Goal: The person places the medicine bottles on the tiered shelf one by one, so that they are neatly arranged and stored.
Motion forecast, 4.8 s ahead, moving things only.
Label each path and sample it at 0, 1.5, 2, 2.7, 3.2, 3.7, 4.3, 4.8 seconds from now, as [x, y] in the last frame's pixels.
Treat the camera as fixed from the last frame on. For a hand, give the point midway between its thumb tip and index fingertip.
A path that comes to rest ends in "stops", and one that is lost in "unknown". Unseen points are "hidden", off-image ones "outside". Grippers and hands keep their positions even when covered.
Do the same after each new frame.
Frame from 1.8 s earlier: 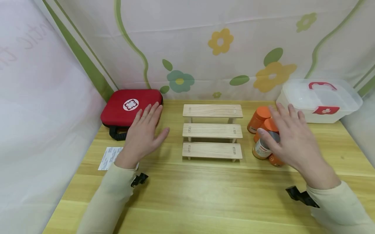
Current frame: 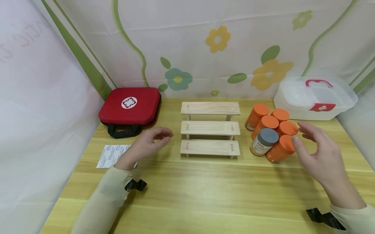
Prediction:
orange medicine bottle: [281, 149] [281, 149] [282, 147] [281, 148] [283, 149] [287, 149] [294, 146] [293, 137]
left hand: [170, 137] [182, 146] stops
right hand: [298, 130] [296, 148] [293, 148] [291, 150] [292, 152] [297, 150] [307, 146] [310, 137]

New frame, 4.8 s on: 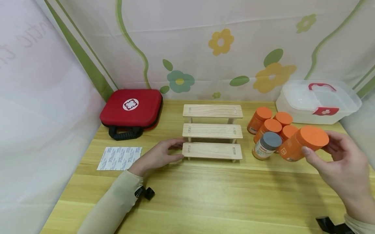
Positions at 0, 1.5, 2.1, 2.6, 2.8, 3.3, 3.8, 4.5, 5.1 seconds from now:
orange medicine bottle: [303, 144] [268, 120] [252, 113] [240, 107] [235, 106] [226, 100] [214, 98] [199, 97] [193, 97]
right hand: [314, 141] [278, 119] [258, 111] [246, 105] [241, 103] [231, 96] [218, 93] [201, 92] [194, 91]

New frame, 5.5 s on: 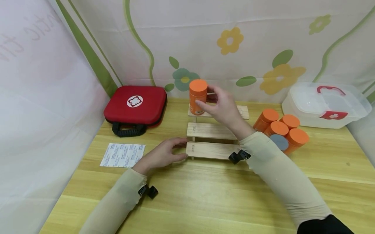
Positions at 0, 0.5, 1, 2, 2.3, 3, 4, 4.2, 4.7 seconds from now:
right hand: [199, 94] [199, 100] [211, 103] [252, 113] [265, 117] [292, 125] [307, 137] [305, 138] [300, 141]

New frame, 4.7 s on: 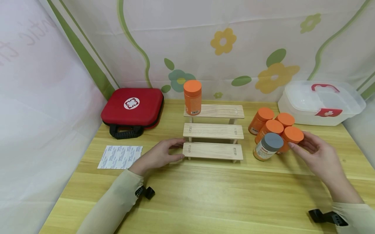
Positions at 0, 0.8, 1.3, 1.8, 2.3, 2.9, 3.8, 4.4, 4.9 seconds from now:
orange medicine bottle: [290, 139] [289, 139] [290, 140] [298, 139] [308, 133] [306, 120] [284, 106] [272, 100] [261, 98]
right hand: [296, 139] [294, 140] [295, 141] [305, 139] [318, 132] [318, 118] [295, 104] [283, 98] [271, 96]

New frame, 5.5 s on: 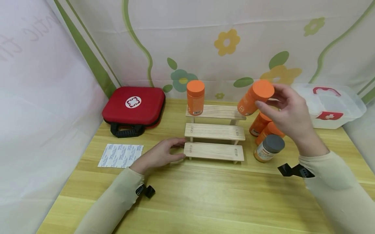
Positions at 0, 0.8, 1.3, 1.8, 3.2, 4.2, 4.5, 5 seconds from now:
orange medicine bottle: [255, 98] [244, 100] [241, 100] stops
right hand: [263, 96] [249, 95] [245, 94] [244, 94] [268, 106] [287, 130] [290, 138] [286, 146]

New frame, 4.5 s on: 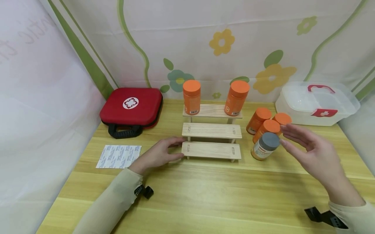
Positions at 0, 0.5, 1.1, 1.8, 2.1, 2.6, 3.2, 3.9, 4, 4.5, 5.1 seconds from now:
gray-capped medicine bottle: [265, 146] [265, 146] [265, 146] [266, 146] [265, 147] [263, 148] [266, 147] [267, 138] [267, 136] [256, 130] [241, 124]
right hand: [285, 135] [282, 143] [275, 145] [273, 145] [273, 146] [270, 148] [275, 146] [277, 140] [276, 138] [265, 134] [249, 127]

